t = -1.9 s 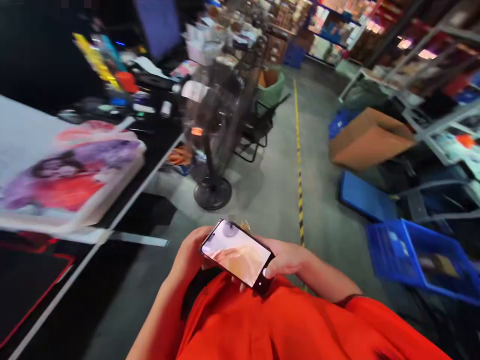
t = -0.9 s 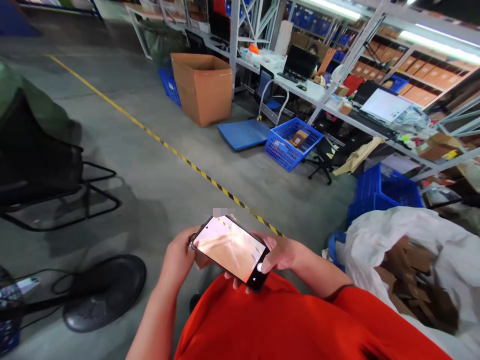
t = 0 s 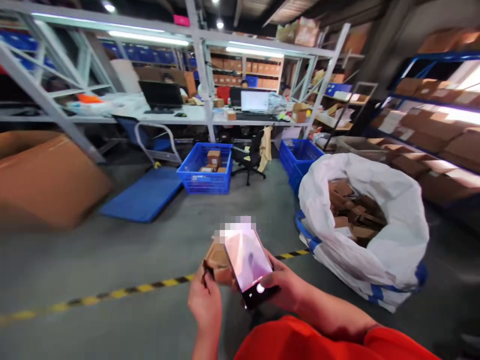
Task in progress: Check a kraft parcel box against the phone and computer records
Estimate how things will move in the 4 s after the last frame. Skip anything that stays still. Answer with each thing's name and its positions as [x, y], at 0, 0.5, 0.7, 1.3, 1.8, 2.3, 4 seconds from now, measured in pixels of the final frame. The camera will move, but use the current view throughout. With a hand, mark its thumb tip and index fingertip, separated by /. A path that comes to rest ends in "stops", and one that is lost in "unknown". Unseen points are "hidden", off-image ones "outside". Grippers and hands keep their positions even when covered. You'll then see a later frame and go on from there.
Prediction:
black smartphone: [249, 262] [298, 174] [280, 156] [298, 127] [293, 109] [284, 103] [257, 105]
small taped kraft parcel box: [218, 258] [235, 175] [244, 156] [275, 131] [273, 109] [269, 112] hidden
left hand: [207, 271]/[206, 263] [228, 176]/[227, 174] [239, 154]/[239, 158] [270, 128]/[269, 129] [270, 107]/[269, 108] [266, 111]/[265, 112] unknown
right hand: [263, 287]/[244, 250] [293, 173]/[298, 172] [280, 155]/[281, 157] [297, 125]/[299, 128] [293, 109]/[292, 110] [284, 103]/[283, 104] [261, 104]/[256, 107]

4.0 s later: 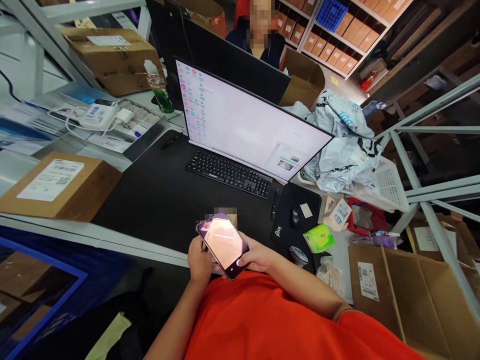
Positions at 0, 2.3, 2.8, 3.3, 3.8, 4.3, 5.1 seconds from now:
black smartphone: [223, 243] [229, 242] [247, 243] [260, 234] [267, 226] [268, 224] [259, 224]
small taped kraft parcel box: hidden [214, 239] [216, 231] [215, 232] [214, 233] [214, 237] [177, 253]
right hand: [239, 268]/[221, 231] [248, 265]/[226, 228] [266, 272]/[240, 229] [275, 255]/[256, 223] [275, 244]/[265, 217] [276, 243]/[267, 216] [269, 218]/[255, 221]

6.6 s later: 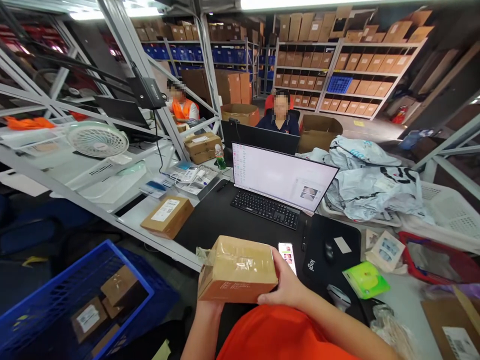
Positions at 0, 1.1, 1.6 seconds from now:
small taped kraft parcel box: [238, 270] [269, 265] [260, 255]
left hand: [210, 256]/[218, 256] [239, 243]/[237, 247] [222, 257]/[221, 265]
right hand: [260, 303]/[258, 247] [281, 284]/[296, 260] [271, 267]/[284, 251]

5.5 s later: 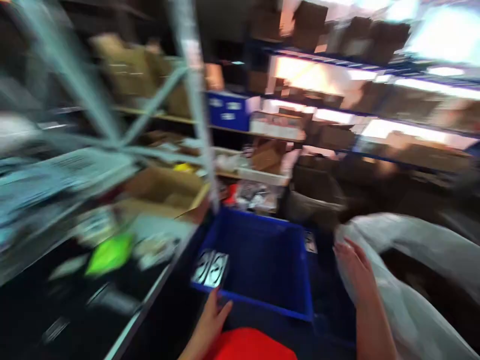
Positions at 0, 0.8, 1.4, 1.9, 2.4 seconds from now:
left hand: [228, 303]/[218, 293] outside outside unknown
right hand: [346, 248]/[340, 242] outside/[121, 359] outside outside outside

